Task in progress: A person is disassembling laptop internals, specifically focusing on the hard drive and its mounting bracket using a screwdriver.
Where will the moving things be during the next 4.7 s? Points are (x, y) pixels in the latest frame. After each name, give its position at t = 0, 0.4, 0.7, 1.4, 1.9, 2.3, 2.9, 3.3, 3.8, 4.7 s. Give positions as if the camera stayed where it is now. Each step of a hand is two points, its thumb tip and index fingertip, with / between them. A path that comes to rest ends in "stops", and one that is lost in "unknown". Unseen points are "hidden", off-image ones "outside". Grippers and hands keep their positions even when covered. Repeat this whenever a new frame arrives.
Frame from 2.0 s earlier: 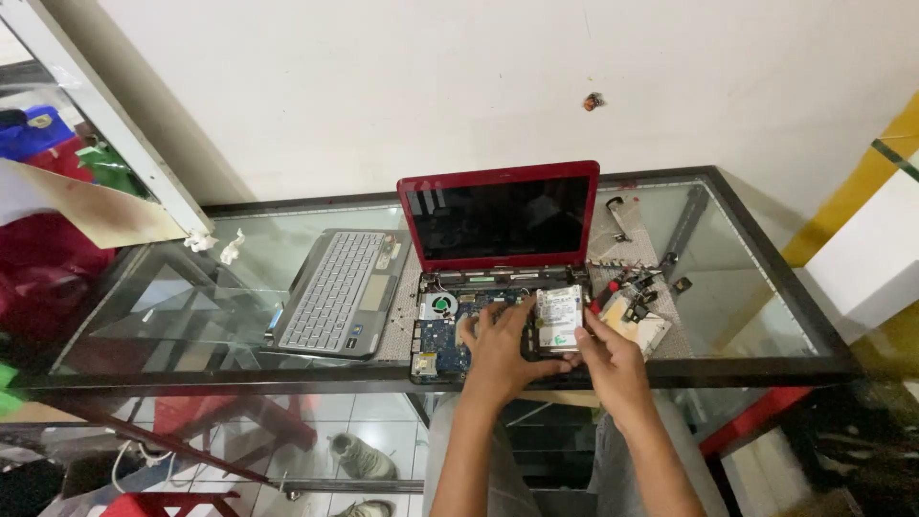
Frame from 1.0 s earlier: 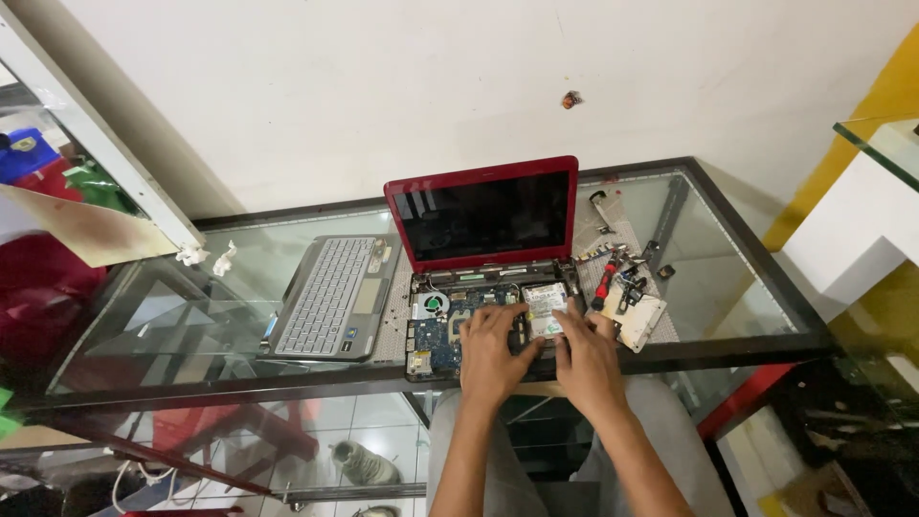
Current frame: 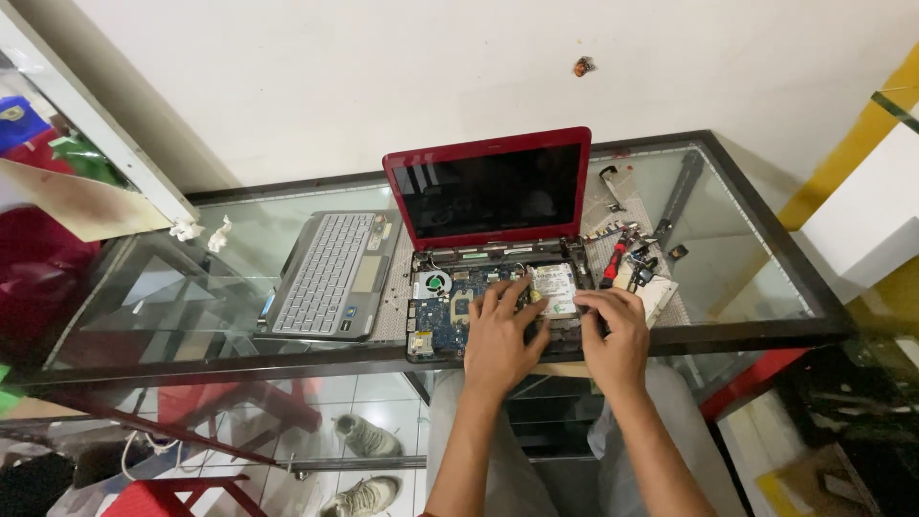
metal drive bracket with black liner: (649, 293) (649, 293) (649, 293) (649, 293) (649, 293) (643, 295) (671, 301) (710, 301) (720, 289) (629, 304)
left hand: (544, 322)/(544, 307) (549, 325)/(548, 300) (547, 325)/(549, 313) (535, 315)/(531, 286) (524, 313)/(528, 287) (525, 312)/(529, 291) (526, 311)/(529, 292) (527, 311)/(528, 293) (527, 310)/(528, 295) (533, 311)/(539, 304)
right hand: (592, 311)/(574, 301) (587, 311)/(570, 310) (589, 310)/(574, 317) (545, 298)/(544, 273) (570, 283)/(556, 263) (645, 295)/(681, 289) (690, 282)/(706, 274) (718, 280)/(721, 265) (710, 273)/(716, 262) (657, 280)/(656, 266)

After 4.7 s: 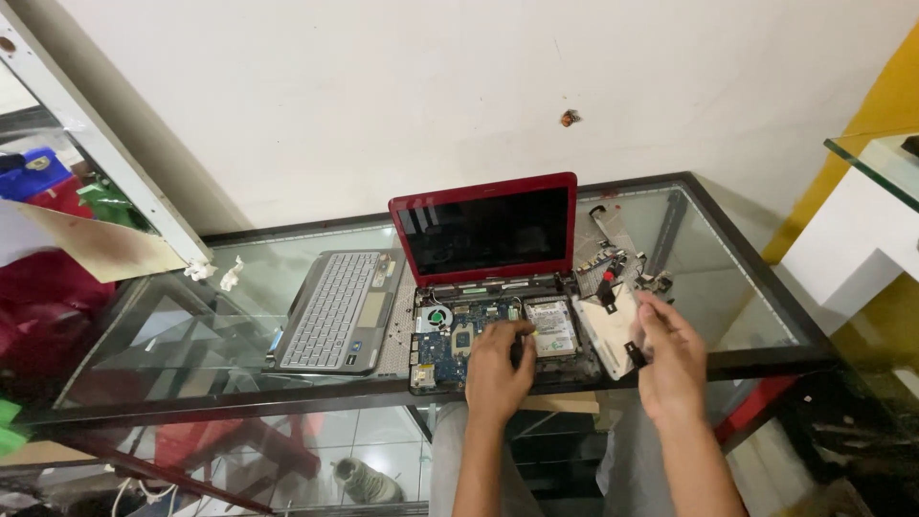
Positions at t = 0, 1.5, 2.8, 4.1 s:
metal drive bracket with black liner: (613, 330) (558, 327) (567, 315) (566, 324)
left hand: (529, 341)/(535, 334) (531, 339)/(509, 313) (560, 329)/(541, 301) (533, 332)/(532, 336)
right hand: (643, 310)/(641, 297) (591, 336)/(573, 319) (588, 327)/(592, 319) (589, 331)/(593, 316)

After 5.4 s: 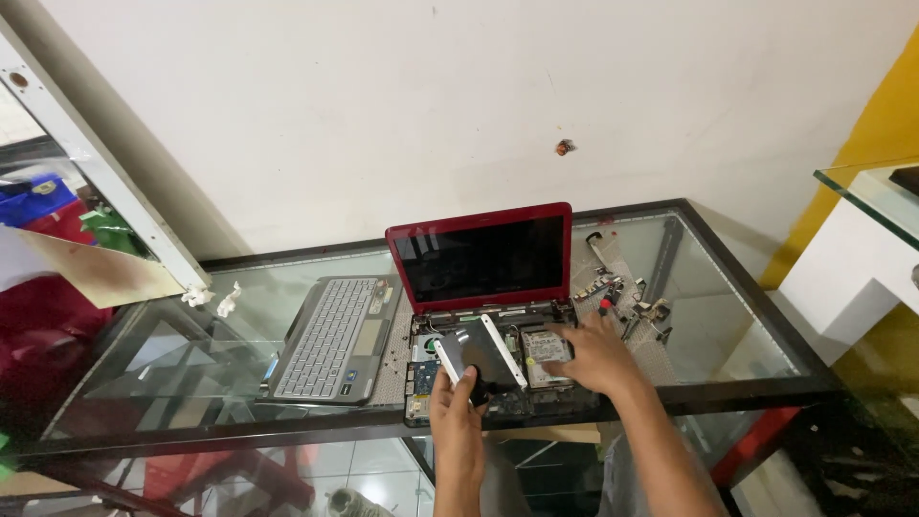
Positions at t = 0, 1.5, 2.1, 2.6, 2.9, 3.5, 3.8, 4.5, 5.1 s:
laptop hard drive with white label: (546, 356) (562, 373) (553, 386) (591, 360) (563, 385) (591, 367) (587, 377) (554, 396) (559, 385)
metal drive bracket with black liner: (480, 362) (523, 370) (538, 379) (492, 359) (547, 347) (574, 375) (564, 374) (594, 375) (561, 372)
left hand: (471, 370)/(439, 369) (510, 371)/(502, 356) (527, 379)/(528, 350) (474, 374)/(461, 348) (525, 387)/(541, 354) (576, 404)/(567, 358) (555, 402)/(555, 367) (536, 405)/(512, 364) (544, 408)/(535, 374)
right hand: (539, 367)/(545, 324) (578, 345)/(561, 351) (557, 363)/(546, 347) (602, 350)/(604, 334) (574, 367)/(571, 337) (603, 370)/(586, 355) (595, 374)/(595, 355) (573, 390)/(570, 364) (585, 396)/(604, 338)

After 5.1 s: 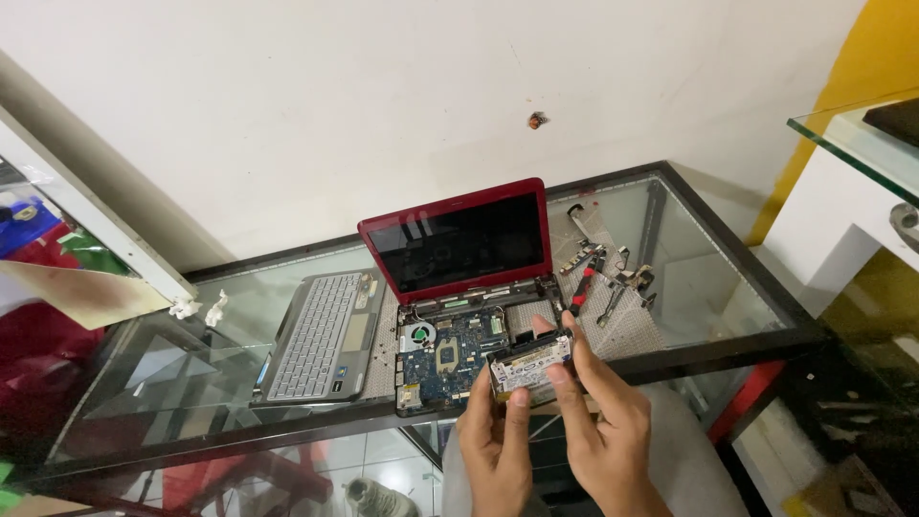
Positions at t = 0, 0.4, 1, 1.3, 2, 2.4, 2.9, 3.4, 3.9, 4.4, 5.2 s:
laptop hard drive with white label: (531, 368) (527, 379) (514, 356) (503, 361) (503, 370) (529, 373) (525, 379) (535, 404) (535, 410) (554, 344) (546, 344)
metal drive bracket with black liner: (533, 355) (530, 370) (512, 354) (503, 361) (512, 379) (532, 368) (528, 382) (537, 406) (537, 413) (553, 342) (546, 344)
left hand: (520, 392)/(510, 357) (515, 388)/(505, 350) (504, 367)/(482, 342) (527, 375)/(475, 336) (517, 385)/(461, 336) (517, 395)/(468, 353) (563, 427)/(479, 333) (541, 428)/(489, 345) (548, 420)/(487, 348) (452, 374)/(431, 340) (375, 348)/(384, 342)
right hand: (554, 377)/(570, 316) (554, 390)/(577, 343) (538, 374)/(541, 348) (519, 385)/(519, 353) (521, 397)/(519, 372) (569, 372)/(576, 350) (539, 358)/(518, 347) (530, 371)/(507, 366) (530, 370)/(508, 359) (564, 340)/(550, 334) (557, 344)/(546, 337)

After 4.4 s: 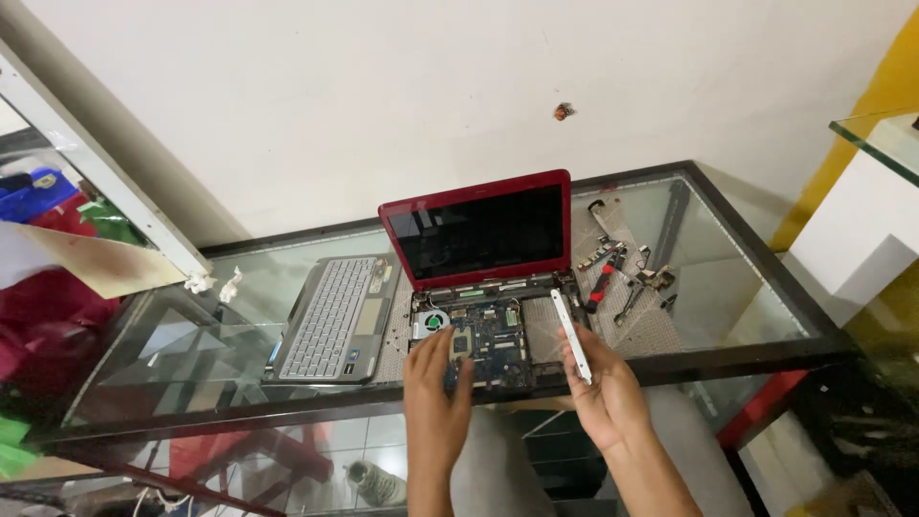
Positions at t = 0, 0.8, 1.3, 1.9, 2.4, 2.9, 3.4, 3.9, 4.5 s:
laptop hard drive with white label: (573, 337) (564, 338) (564, 341) (561, 358) (565, 350) (563, 353) (562, 353) (569, 352) (574, 355)
metal drive bracket with black liner: (572, 336) (564, 338) (564, 341) (564, 362) (548, 364) stops
left hand: (469, 361)/(450, 326) (389, 332)/(398, 326) (421, 324)/(404, 311) (502, 349)/(505, 343) (528, 358)/(529, 351) (532, 367)/(531, 355) (535, 375)/(531, 360) (515, 355)/(512, 336) (533, 364)/(525, 345)
right hand: (584, 334)/(569, 328) (576, 339)/(564, 331) (576, 335)/(559, 327) (566, 344)/(550, 332) (591, 340)/(587, 322) (570, 352)/(584, 318) (581, 348)/(588, 318) (586, 342)/(591, 321) (589, 350)/(603, 330)

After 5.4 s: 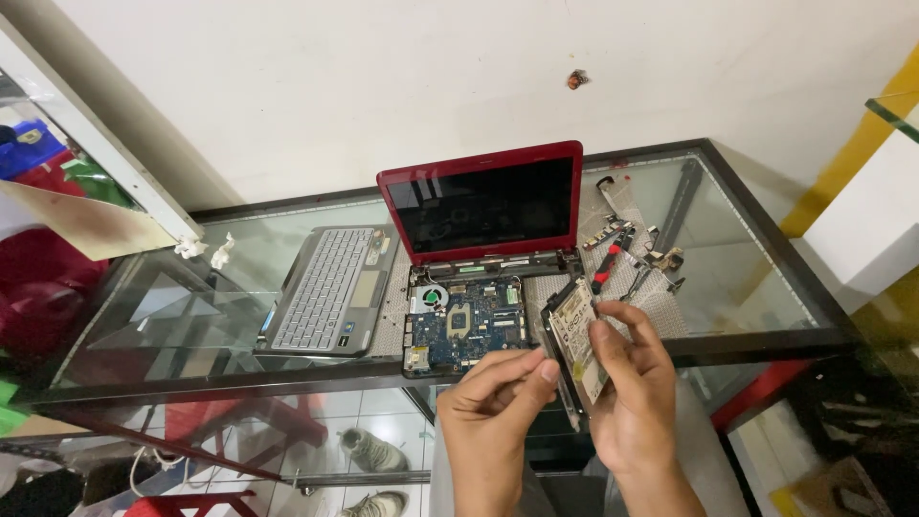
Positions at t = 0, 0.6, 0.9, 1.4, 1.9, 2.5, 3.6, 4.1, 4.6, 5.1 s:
laptop hard drive with white label: (579, 345) (579, 345) (576, 342) (573, 342) (565, 333) (559, 350) (559, 357) (549, 341) (569, 316) (577, 316)
metal drive bracket with black liner: (561, 366) (559, 366) (557, 362) (548, 356) (539, 343) (555, 358) (556, 369) (537, 356) (559, 325) (566, 321)
tiny screw: hidden hidden hidden hidden (534, 342) (518, 339) (536, 361) (511, 331) hidden hidden
left hand: (554, 369)/(546, 352) (552, 372)/(546, 353) (547, 362)/(548, 342) (545, 363)/(537, 348) (540, 359)/(532, 345) (519, 359)/(512, 337) (531, 366)/(528, 363) (515, 342)/(505, 336) (497, 315)/(484, 314) (485, 320)/(474, 286)
right hand: (600, 329)/(601, 311) (597, 330)/(602, 313) (595, 327)/(600, 312) (588, 335)/(596, 306) (543, 378)/(561, 307) (556, 382)/(556, 311) (563, 398)/(555, 326) (541, 381)/(543, 317) (562, 346)/(567, 294) (569, 339)/(571, 292)

